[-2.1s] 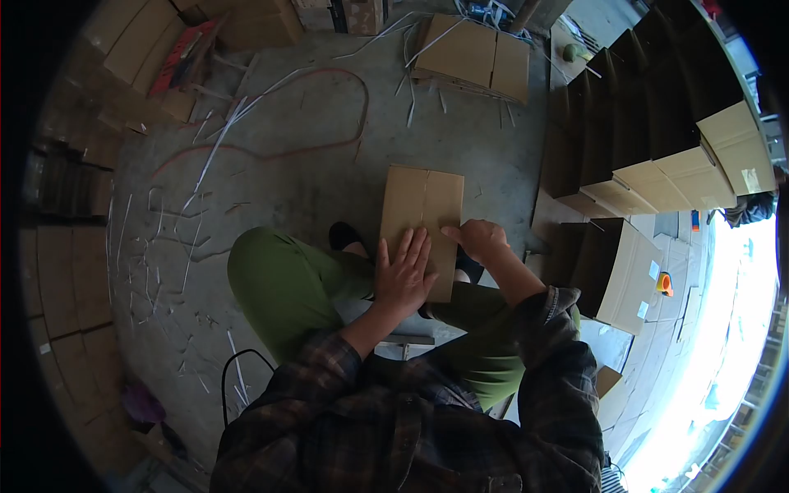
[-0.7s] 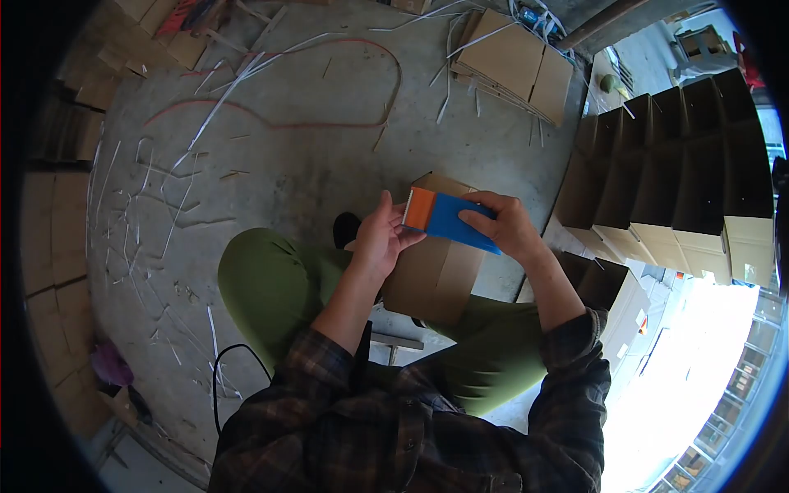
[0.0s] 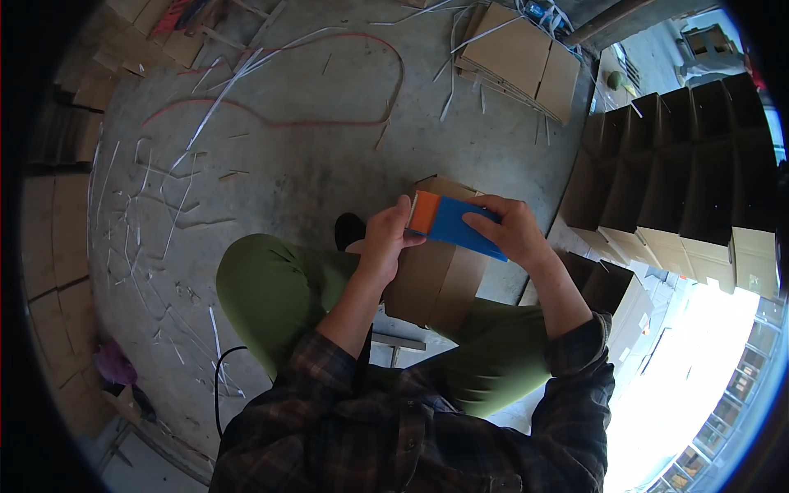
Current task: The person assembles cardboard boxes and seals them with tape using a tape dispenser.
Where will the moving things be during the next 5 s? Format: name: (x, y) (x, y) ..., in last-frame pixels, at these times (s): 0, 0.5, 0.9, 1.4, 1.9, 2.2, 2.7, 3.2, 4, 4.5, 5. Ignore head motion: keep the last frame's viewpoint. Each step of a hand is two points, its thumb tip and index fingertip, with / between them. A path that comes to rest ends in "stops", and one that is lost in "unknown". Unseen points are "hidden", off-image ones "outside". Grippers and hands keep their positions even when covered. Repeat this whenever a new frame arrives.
brown cardboard box: (436, 259) (436, 259) (436, 259) (439, 256) (461, 255) (463, 257) (464, 253) (467, 248) (469, 253) (467, 258) (468, 269)
blue and orange tape dispenser: (456, 223) (456, 224) (465, 226) (469, 225) (475, 224) (478, 221) (480, 223) (560, 265) (534, 249) (527, 261) (514, 317)
left hand: (398, 194)/(422, 211) (411, 195)/(423, 204) (403, 190)/(410, 200) (410, 206)/(396, 197) (460, 303)/(463, 264) (451, 314)/(476, 264) (451, 302)/(478, 259) (452, 301)/(475, 261) (454, 301)/(478, 261) (454, 303)/(479, 266) (459, 285)/(476, 285)
right hand: (468, 219)/(470, 205) (470, 221)/(469, 207) (479, 222)/(479, 208) (481, 219)/(483, 206) (480, 213)/(482, 204) (481, 211)/(485, 203) (479, 212)/(483, 205) (572, 266)/(568, 250) (533, 231)/(534, 226) (531, 251)/(536, 246) (528, 317)/(526, 298)

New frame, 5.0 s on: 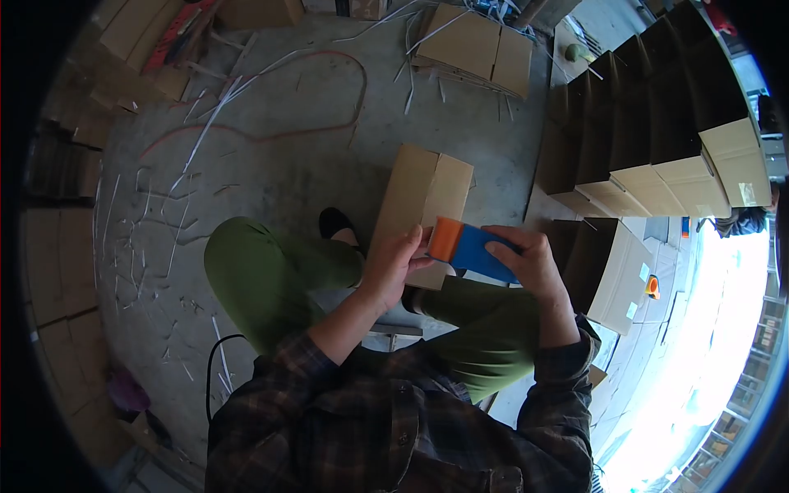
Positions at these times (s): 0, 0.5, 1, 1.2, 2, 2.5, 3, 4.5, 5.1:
brown cardboard box: (422, 210) (422, 210) (422, 210) (422, 210) (431, 213) (434, 215) (433, 214) (410, 213) (403, 202)
blue and orange tape dispenser: (475, 250) (446, 256) (446, 254) (445, 255) (449, 254) (472, 262) (504, 268) (452, 153) (438, 229)
left hand: (412, 223)/(436, 230) (403, 236)/(409, 237) (351, 222)/(352, 226) (372, 232)/(371, 234) (406, 274)/(423, 216) (407, 274)/(423, 217) (408, 275)/(423, 216) (391, 230)/(407, 253) (375, 204)/(402, 219)
right hand: (488, 246)/(484, 231) (460, 250)/(455, 234) (456, 251)/(454, 235) (452, 251)/(453, 238) (455, 246)/(456, 235) (478, 260)/(475, 245) (511, 264)/(509, 252) (424, 165)/(420, 166) (456, 224)/(449, 209)

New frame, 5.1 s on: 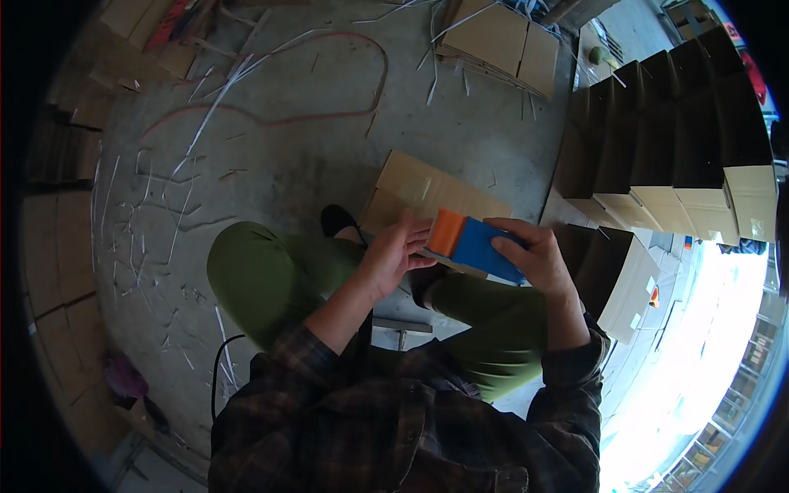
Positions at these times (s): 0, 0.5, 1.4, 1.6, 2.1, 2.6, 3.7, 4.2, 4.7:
brown cardboard box: (432, 203) (432, 203) (432, 203) (432, 203) (428, 207) (425, 206) (488, 218) stops
blue and orange tape dispenser: (476, 244) (463, 241) (442, 219) (431, 211) (420, 202) (424, 205) (513, 251) (535, 259) (532, 257)
left hand: (407, 210)/(432, 225) (398, 206)/(425, 224) (341, 166)/(346, 173) (338, 164)/(342, 172) (369, 178)/(369, 181) (359, 176)/(374, 172) (431, 191)/(425, 149) (457, 221)/(456, 175) (504, 268)/(510, 215)
right hand: (496, 241)/(488, 223) (479, 237)/(476, 218) (461, 216)/(458, 195) (447, 208)/(445, 189) (433, 196)/(436, 183) (429, 195)/(452, 198) (523, 256)/(534, 254) (541, 259)/(549, 257) (537, 257)/(542, 255)

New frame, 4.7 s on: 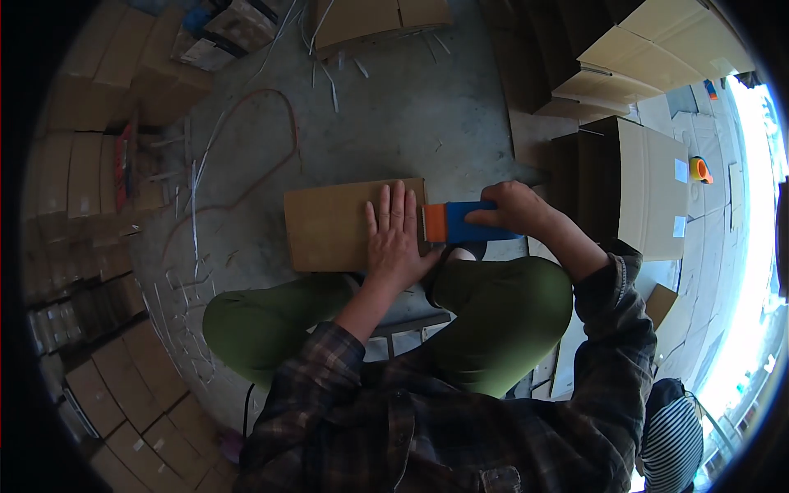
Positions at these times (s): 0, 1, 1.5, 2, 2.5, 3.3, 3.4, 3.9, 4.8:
brown cardboard box: (355, 226) (352, 221) (345, 228) (338, 225) (352, 235) (410, 193) (422, 175) (398, 99) (677, 185)
blue and orange tape dispenser: (469, 222) (461, 214) (441, 232) (480, 181) (422, 184) (544, 205) (541, 197) (551, 232) (541, 227)
left hand: (442, 248)/(412, 190) (429, 241)/(410, 190) (433, 250)/(402, 191) (388, 304)/(399, 261) (274, 225)/(302, 204) (395, 255)/(401, 237) (399, 230)/(409, 224) (263, 166)/(283, 137) (663, 166)/(652, 161)
right hand: (470, 220)/(488, 210) (452, 210)/(473, 197) (428, 215)/(434, 209) (454, 181)/(461, 179) (381, 195)/(368, 172) (499, 193)/(508, 182) (538, 195)/(553, 186) (542, 212)/(544, 215) (488, 215)/(492, 202)

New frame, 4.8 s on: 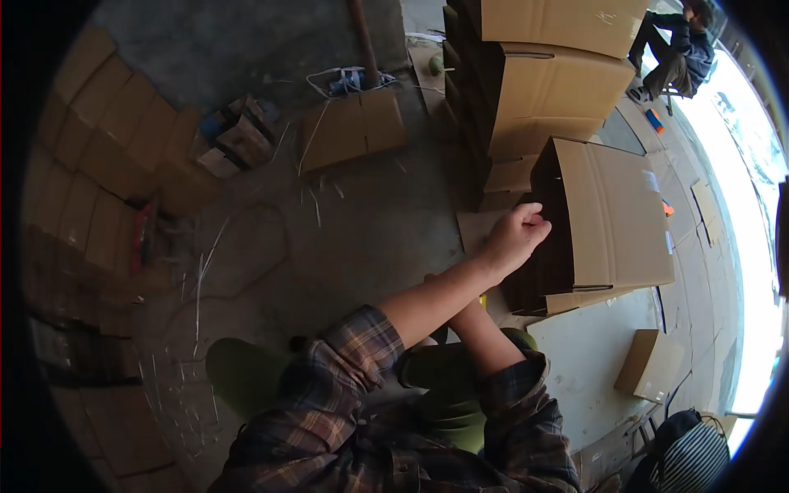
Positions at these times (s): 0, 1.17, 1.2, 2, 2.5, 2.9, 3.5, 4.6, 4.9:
blue and orange tape dispenser: (475, 299) (382, 243) (381, 243) (380, 250) (386, 279) (383, 303) (362, 305) (368, 312) (385, 337)
brown cardboard box: (353, 128) (341, 127) (342, 126) (329, 132) (276, 184) (276, 325) (301, 337) (289, 332) (291, 331)
left hand: (541, 214)/(538, 215) (322, 175)/(306, 168) (323, 177)/(307, 168) (343, 188)/(348, 169) (256, 229)/(254, 215) (315, 376)/(296, 356) (353, 396)/(330, 366) (306, 335)/(306, 333) (289, 310)/(289, 316)
right hand: (427, 295)/(431, 286) (384, 243)/(393, 234) (384, 243)/(393, 234) (382, 248)/(388, 239) (384, 266)/(382, 257) (361, 291)/(380, 287) (322, 288)/(361, 281) (340, 296)/(361, 293) (356, 319)/(380, 318)

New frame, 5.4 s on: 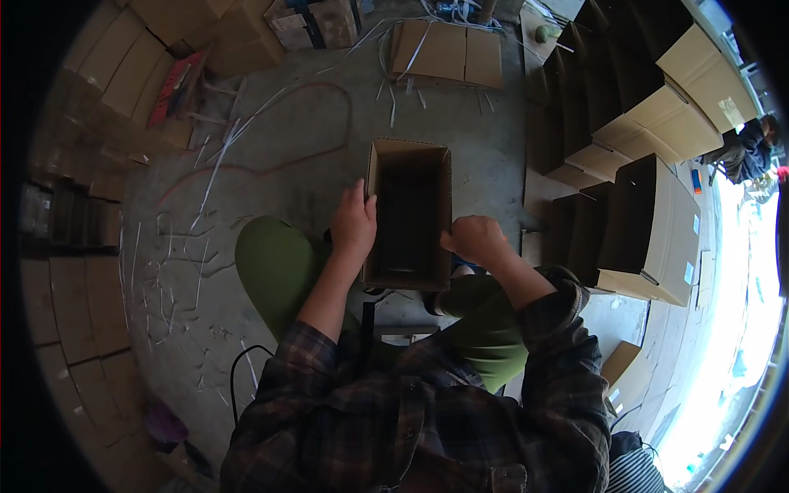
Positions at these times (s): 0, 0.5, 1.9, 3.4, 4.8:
blue and orange tape dispenser: (464, 265) (461, 269) (467, 261) (451, 223) (451, 236)
left hand: (374, 197)/(367, 191) (429, 248)/(416, 251) (426, 217)/(415, 189) (415, 280)/(413, 239) (417, 254)/(401, 216)
right hand: (443, 233)/(459, 241) (445, 237)/(461, 246) (442, 234)/(459, 244) (420, 209)/(448, 206) (422, 220)/(450, 222)

